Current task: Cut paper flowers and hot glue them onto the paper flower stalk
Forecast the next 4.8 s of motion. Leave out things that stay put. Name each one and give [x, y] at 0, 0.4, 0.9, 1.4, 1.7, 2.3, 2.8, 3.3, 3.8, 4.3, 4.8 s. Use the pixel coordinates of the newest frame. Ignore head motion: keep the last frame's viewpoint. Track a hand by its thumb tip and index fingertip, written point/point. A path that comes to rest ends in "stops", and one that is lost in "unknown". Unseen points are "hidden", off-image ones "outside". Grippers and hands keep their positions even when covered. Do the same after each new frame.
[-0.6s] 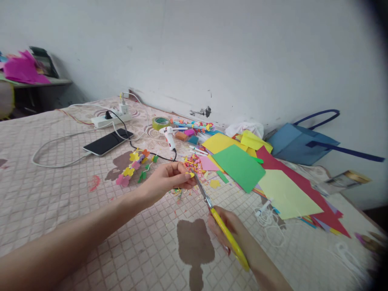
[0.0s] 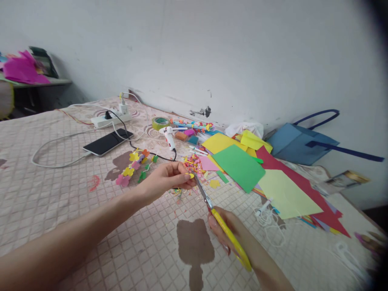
scissors with yellow and red handles: [213, 211] [219, 206] [225, 201] [228, 186] [233, 190] stops
small yellow paper flower: [191, 175] [191, 176] [192, 181] [199, 196] [199, 201] [201, 198] [200, 199] [202, 200] [197, 205] [197, 205] [204, 197]
left hand: [193, 177]/[187, 180] [192, 177]/[187, 179] [194, 183]/[189, 185] [200, 196]/[197, 201] [203, 201]/[198, 207] [203, 200]/[200, 203] [203, 200]/[200, 201] [202, 202]/[198, 205] [172, 171]/[174, 174] [173, 172]/[174, 176] [196, 196]/[197, 192]

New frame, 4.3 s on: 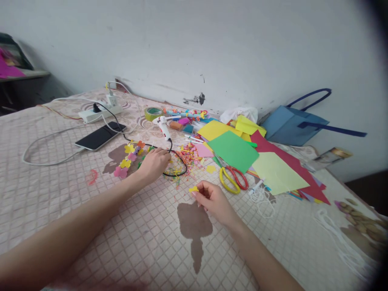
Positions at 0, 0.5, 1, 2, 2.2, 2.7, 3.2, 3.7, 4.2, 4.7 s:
small yellow paper flower: [194, 189] [200, 181] [200, 181] [198, 184] [197, 193] stops
small yellow paper flower: hidden [192, 175] [194, 181] [196, 184] [196, 195] stops
left hand: [170, 161]/[171, 165] [192, 180]/[193, 177] [195, 182]/[192, 185] [196, 187]/[192, 191] [183, 177]/[184, 178] [137, 173]/[138, 173] unknown
right hand: [193, 192]/[196, 197] [199, 183]/[203, 189] [200, 182]/[200, 188] [197, 185]/[199, 192] [198, 192]/[200, 197] [205, 188]/[205, 190] [194, 174]/[195, 180] [178, 165]/[177, 170] [184, 161]/[184, 165] [200, 194]/[200, 191]

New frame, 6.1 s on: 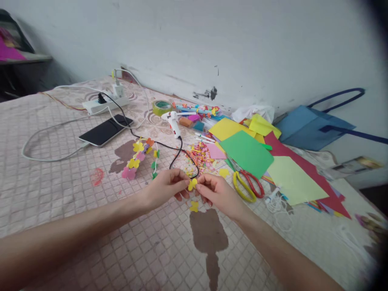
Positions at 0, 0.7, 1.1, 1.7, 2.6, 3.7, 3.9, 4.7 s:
small yellow paper flower: [193, 184] [158, 153] [156, 151] [152, 149] [153, 154] [153, 150] [154, 149] [157, 159]
white hot glue gun: [173, 120] [171, 121] [178, 114] [202, 141] [197, 152] [195, 128] [189, 123] [187, 129]
left hand: [194, 183]/[191, 187] [156, 155]/[154, 157] [152, 152]/[152, 154] [149, 151]/[152, 152] [146, 158]/[154, 154] [148, 152]/[154, 153] [149, 151]/[152, 152] [150, 161]/[149, 164]
right hand: [194, 185]/[197, 190] [176, 134]/[182, 130] [176, 123]/[178, 126] [198, 153]/[205, 166] [193, 164]/[205, 182] [193, 136]/[197, 143] [187, 131]/[191, 136] [185, 139]/[188, 140]

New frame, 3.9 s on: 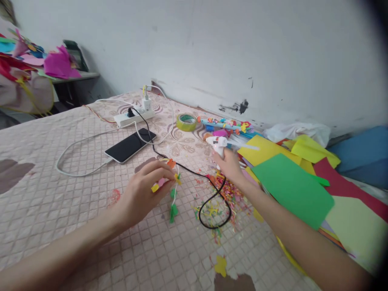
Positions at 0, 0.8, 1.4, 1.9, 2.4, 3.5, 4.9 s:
small yellow paper flower: [177, 179] [178, 189] [179, 192] [185, 190] [179, 189] [173, 194] [174, 197]
left hand: [172, 181]/[175, 184] [171, 190]/[170, 195] [174, 193]/[172, 196] [172, 199]/[175, 202] [167, 202]/[171, 203] [161, 226]/[178, 220] [162, 213]/[165, 222]
right hand: [215, 153]/[218, 159] [214, 167]/[217, 168] [186, 193]/[188, 190] [185, 189]/[194, 185] [180, 188]/[188, 183] [175, 193]/[183, 186] [193, 196]/[196, 191]

